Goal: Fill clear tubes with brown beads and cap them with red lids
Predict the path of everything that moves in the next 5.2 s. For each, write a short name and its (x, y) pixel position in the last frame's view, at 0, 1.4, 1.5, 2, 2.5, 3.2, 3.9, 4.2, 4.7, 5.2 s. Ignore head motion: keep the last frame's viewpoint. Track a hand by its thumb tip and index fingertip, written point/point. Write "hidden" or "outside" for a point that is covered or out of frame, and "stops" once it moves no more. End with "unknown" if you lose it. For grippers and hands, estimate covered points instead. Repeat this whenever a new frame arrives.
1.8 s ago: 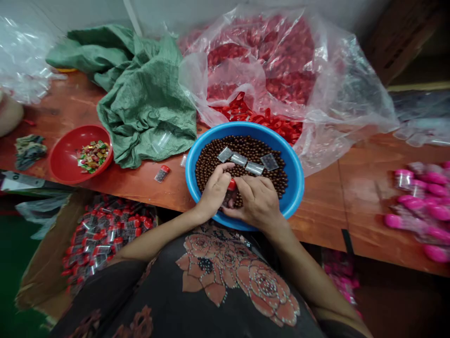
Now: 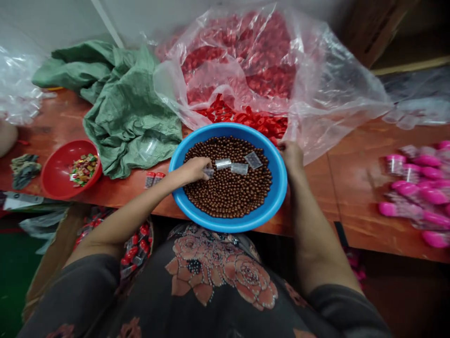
clear plastic tube: (208, 172) (240, 194) (239, 192) (232, 196) (228, 194) (223, 189) (228, 194) (214, 203) (209, 204) hidden
red plastic lid: (281, 146) (288, 186) (278, 186) (236, 180) (233, 182) (225, 181) (228, 182) (215, 188) (214, 194) hidden
left hand: (209, 179)/(213, 170) (233, 196)/(241, 191) (232, 196)/(239, 190) (225, 203)/(229, 193) (228, 201)/(230, 191) (226, 196)/(227, 186) (224, 189)/(224, 186) (208, 169)/(235, 191) (218, 180)/(222, 198) (175, 170)/(180, 166)
right hand: (274, 146)/(277, 148) (298, 190)/(296, 183) (277, 194)/(279, 180) (241, 193)/(240, 173) (245, 185)/(235, 181) (224, 198)/(230, 171) (221, 201)/(229, 177) (215, 209)/(216, 188) (212, 209)/(216, 184) (226, 200)/(246, 168)

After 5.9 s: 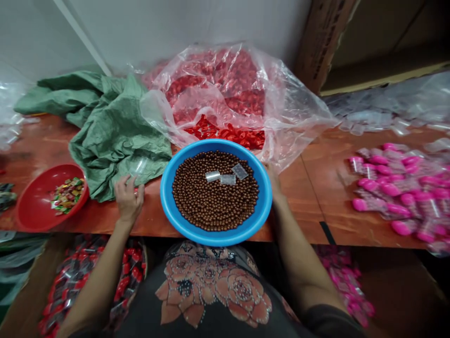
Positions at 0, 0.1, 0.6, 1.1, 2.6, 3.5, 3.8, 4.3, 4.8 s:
clear plastic tube: (213, 177) (213, 177) (203, 183) (207, 199) (236, 201) (222, 210) (223, 209) (216, 204) (217, 204)
red plastic lid: hidden hidden (273, 167) (293, 192) (279, 192) (241, 193) (223, 198) (220, 195) (219, 192)
left hand: (145, 185)/(144, 176) (157, 176)/(159, 167) (201, 187)/(206, 181) (207, 200)/(210, 196) (231, 208)/(236, 198) (218, 217)/(223, 206) (219, 213)/(224, 204) (215, 209)/(219, 200) (212, 209)/(215, 199)

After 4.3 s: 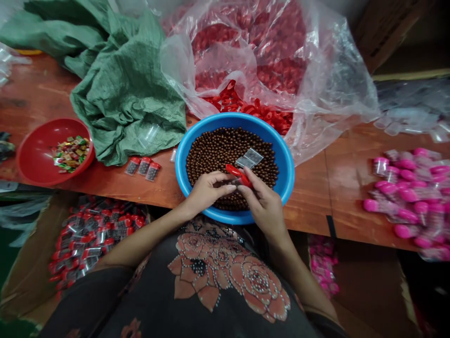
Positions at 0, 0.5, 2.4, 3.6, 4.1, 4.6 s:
clear plastic tube: (236, 183) (236, 182) hidden (145, 169) stops
clear plastic tube: (245, 163) (245, 163) (245, 163) (230, 172) (229, 171) (215, 177)
red plastic lid: (238, 175) (237, 172) hidden (153, 169) stops
red plastic lid: hidden hidden hidden hidden (301, 155) (302, 167)
left hand: (236, 188)/(241, 179) (233, 187)/(236, 178) (159, 169)/(160, 165) (226, 177)/(242, 169) (228, 179)/(233, 179) (217, 178)/(221, 176)
right hand: (240, 187)/(243, 166) (227, 197)/(241, 167) (305, 154)/(315, 145) unknown

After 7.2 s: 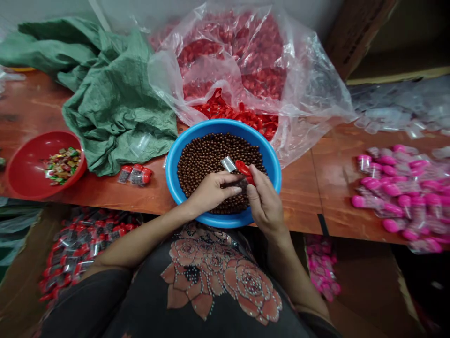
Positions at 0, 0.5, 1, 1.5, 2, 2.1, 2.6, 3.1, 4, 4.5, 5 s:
bead-filled clear tube with red lid: (125, 174) (125, 174) (125, 174) (125, 174) (125, 174) (125, 174) (125, 174) (125, 174) (125, 174) (117, 186) hidden
clear plastic tube: (238, 185) (234, 187) (233, 186) (219, 196) (212, 198) (214, 200) (218, 197) (213, 196) (152, 177) (139, 186) hidden
red plastic lid: (245, 172) (237, 172) (231, 174) (218, 178) (213, 188) (211, 190) (218, 180) (216, 185) (154, 172) (142, 184) hidden
left hand: (242, 190)/(252, 182) (234, 193)/(237, 180) (230, 189)/(238, 176) (209, 163)/(232, 180) (212, 164)/(227, 182) (210, 164)/(227, 188) (216, 171)/(229, 178) (214, 174)/(223, 190) (161, 166)/(169, 165) (145, 186)/(143, 176) (85, 218)/(71, 210)
right hand: (244, 190)/(253, 164) (225, 195)/(236, 164) (228, 195)/(234, 166) (216, 201)/(217, 178) (211, 204)/(215, 175) (210, 205)/(213, 178) (214, 202)/(228, 169) (210, 204)/(217, 175) (199, 209)/(202, 174) (201, 202)/(198, 175) (265, 172)/(278, 155)

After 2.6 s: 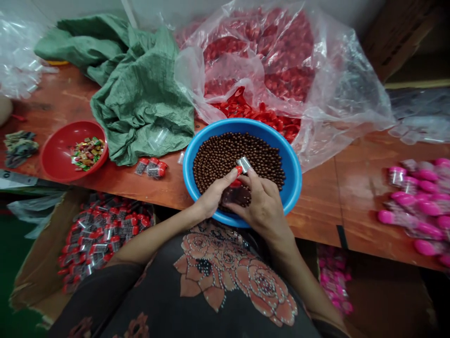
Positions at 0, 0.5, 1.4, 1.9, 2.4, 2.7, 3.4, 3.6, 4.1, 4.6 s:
bead-filled clear tube with red lid: (142, 166) (142, 166) (142, 166) (133, 176) hidden hidden hidden hidden hidden hidden
clear plastic tube: (236, 194) (230, 193) (170, 170) (153, 178) hidden hidden hidden hidden hidden hidden
clear plastic tube: (244, 165) (244, 165) (244, 165) (244, 165) (244, 165) (244, 165) (244, 161) (236, 175) (262, 175) (270, 174)
red plastic lid: (237, 177) (234, 183) (173, 164) (156, 177) hidden hidden hidden hidden hidden hidden
red plastic lid: hidden hidden hidden hidden hidden hidden (306, 143) (314, 142) (340, 182) (328, 190)
left hand: (236, 169)/(248, 176) (233, 171)/(240, 188) (181, 159)/(187, 160) (159, 178)/(157, 169) (103, 203)/(91, 195) (177, 162)/(183, 156) (244, 171)/(241, 165) (238, 180)/(237, 177) (261, 181)/(260, 177) (267, 181)/(268, 176)
right hand: (230, 200)/(250, 167) (226, 201)/(236, 173) (213, 205)/(223, 170) (215, 199)/(217, 171) (286, 174)/(303, 157) (311, 149)/(305, 146) (298, 141)/(299, 139) (311, 147)/(315, 140) (362, 177)/(337, 172) (342, 183)/(329, 172)

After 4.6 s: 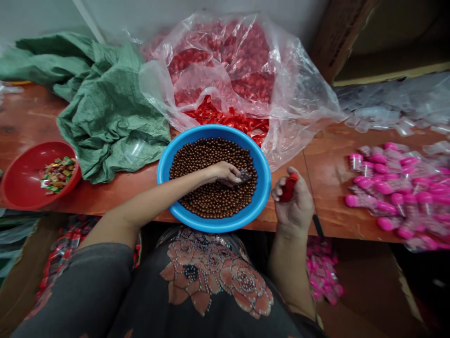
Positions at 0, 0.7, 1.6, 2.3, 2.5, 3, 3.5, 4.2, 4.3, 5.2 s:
clear plastic tube: (243, 177) (226, 173) (212, 188) (215, 196) (220, 197) (216, 195) (210, 199) (201, 203) (201, 204) hidden
red plastic lid: (289, 187) (259, 175) (233, 178) (236, 178) (227, 179) (215, 179) (210, 184) (203, 191) (203, 193) hidden
left hand: (241, 183)/(242, 179) (225, 185)/(226, 174) (211, 195)/(218, 185) (211, 201)/(217, 190) (219, 204)/(225, 191) (215, 199)/(220, 189) (205, 183)/(218, 185) (203, 180)/(211, 186) (200, 180)/(210, 177) (85, 220)/(90, 217)
right hand: (298, 180)/(289, 170) (268, 170)/(274, 162) (224, 181)/(222, 169) (235, 184)/(235, 165) (229, 191)/(228, 167) (204, 205)/(215, 168) (205, 205)/(204, 175) (198, 211)/(197, 181) (196, 212)/(195, 184) (174, 198)/(164, 186)

